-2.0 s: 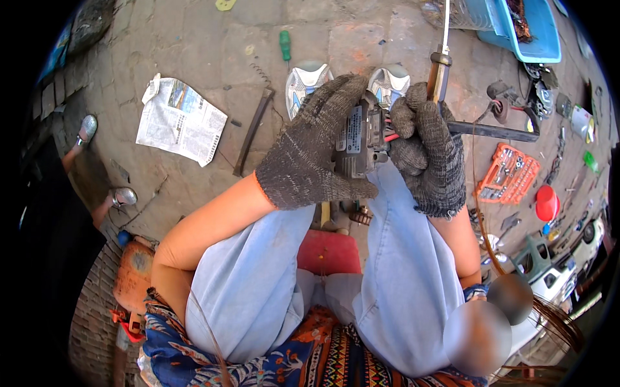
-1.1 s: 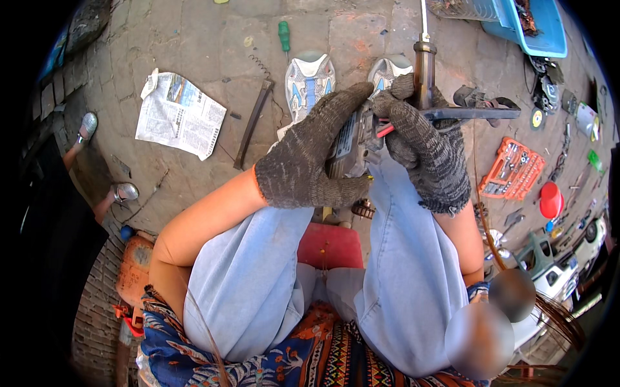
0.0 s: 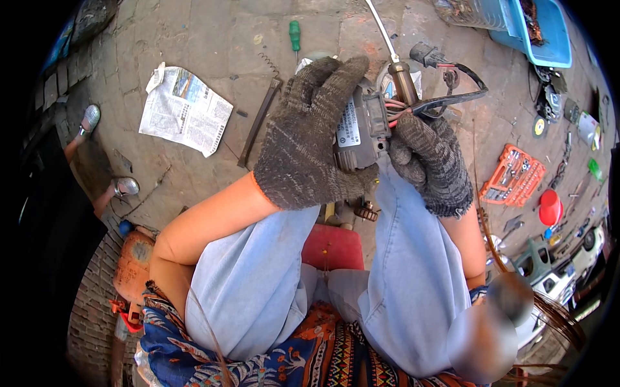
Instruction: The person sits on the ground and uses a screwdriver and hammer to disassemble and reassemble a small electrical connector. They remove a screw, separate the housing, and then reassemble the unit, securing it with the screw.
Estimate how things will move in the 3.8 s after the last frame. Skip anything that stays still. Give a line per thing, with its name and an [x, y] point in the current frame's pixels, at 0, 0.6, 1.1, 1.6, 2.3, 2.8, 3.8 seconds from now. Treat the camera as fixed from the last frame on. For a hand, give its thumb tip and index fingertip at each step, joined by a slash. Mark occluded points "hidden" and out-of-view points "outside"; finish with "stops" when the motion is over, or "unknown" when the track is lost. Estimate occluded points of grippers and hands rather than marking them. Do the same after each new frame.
grey electrical module with cables and plugs: [360, 128] [343, 114] [353, 98] [357, 111] [345, 114] [360, 121] [350, 139]
brown-handled screwdriver: [399, 70] [415, 80] [425, 70] stops
green-handled screwdriver: [295, 47] [295, 47] [295, 47] [298, 48] [461, 103] [435, 134] [376, 89]
left hand: [364, 162]/[367, 67] [363, 160]/[341, 69] [370, 135]/[337, 68] [364, 143]/[338, 80] [354, 140]/[339, 68] [365, 148]/[353, 68] [358, 166]/[354, 103]
right hand: [401, 124]/[383, 112] [429, 101]/[426, 92] [455, 92]/[462, 84] [305, 35]/[290, 30] [489, 83]/[483, 77] [437, 136]/[460, 115] [341, 104]/[359, 88]

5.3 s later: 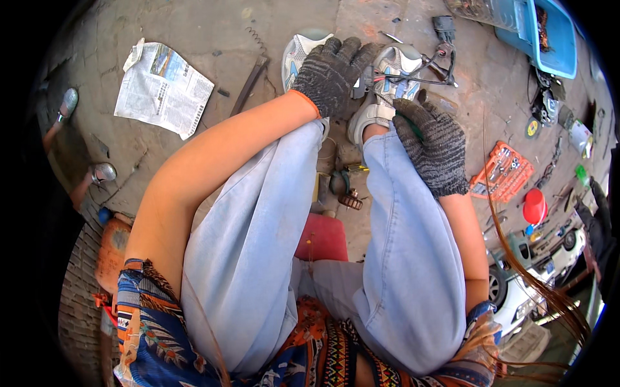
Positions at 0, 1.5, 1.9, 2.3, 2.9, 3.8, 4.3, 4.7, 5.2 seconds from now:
green-handled screwdriver: [401, 112] hidden [394, 107] [394, 104] [397, 105] [383, 106] [396, 104] [384, 97] hidden
left hand: [355, 88]/[371, 46] [351, 80]/[361, 41] [354, 86]/[361, 41] [353, 85]/[361, 41] [353, 86]/[361, 40] [356, 82]/[366, 40] [359, 78]/[363, 40] [355, 73]/[361, 41] [354, 70]/[360, 42]
right hand: [402, 124]/[402, 107] [362, 103]/[361, 100] [390, 112]/[394, 99] [389, 104]/[391, 94] [388, 107]/[392, 98] [377, 107]/[384, 103] [387, 101]/[392, 95] [374, 96]/[380, 91] [376, 100]/[377, 93]

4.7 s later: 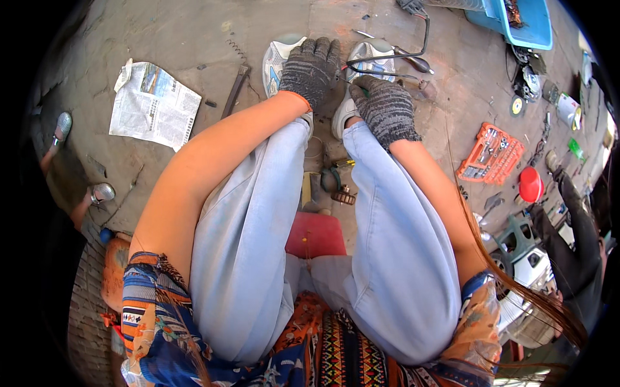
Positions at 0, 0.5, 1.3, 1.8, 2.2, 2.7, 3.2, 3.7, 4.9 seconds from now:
grey electrical module with cables and plugs: [339, 71] [335, 69] [330, 71] [340, 70] [340, 71] [324, 71] [319, 105] [323, 106] [317, 114]
green-handled screwdriver: [362, 91] hidden hidden [376, 91] [415, 106] [409, 95] [433, 146] [432, 150] [432, 157]
left hand: [333, 72]/[336, 41] [332, 70]/[334, 42] [325, 81]/[333, 41] [333, 86]/[346, 43] [334, 78]/[341, 38] [334, 107]/[331, 39] [333, 160]/[324, 43] [339, 153]/[328, 39] [332, 162]/[328, 46]
right hand: [352, 91]/[359, 86] [355, 95]/[356, 89] [346, 85]/[347, 78] [359, 90]/[359, 81] [412, 106]/[411, 99] [408, 111]/[409, 85] [425, 158]/[427, 129] [427, 162]/[426, 134] [422, 173]/[428, 144]

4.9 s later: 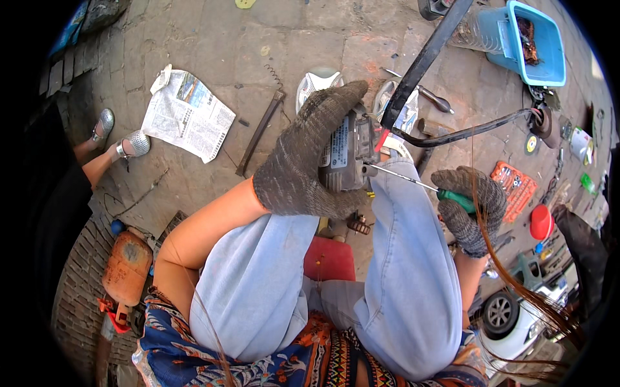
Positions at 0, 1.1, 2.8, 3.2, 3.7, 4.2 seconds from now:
grey electrical module with cables and plugs: [349, 150] [350, 150] [347, 179] [354, 162] [352, 160] [353, 154]
green-handled screwdriver: [444, 194] [444, 196] [446, 213] [449, 200] [442, 192] [446, 195]
left hand: [357, 193]/[363, 92] [358, 191]/[359, 96] [345, 220]/[373, 124] [352, 188]/[361, 94] [357, 188]/[346, 105] [361, 180]/[359, 95]
right hand: [434, 208]/[441, 183] [432, 211]/[444, 176] [435, 223]/[443, 193] [441, 214]/[445, 185] [436, 204]/[439, 177] [443, 201]/[451, 173]

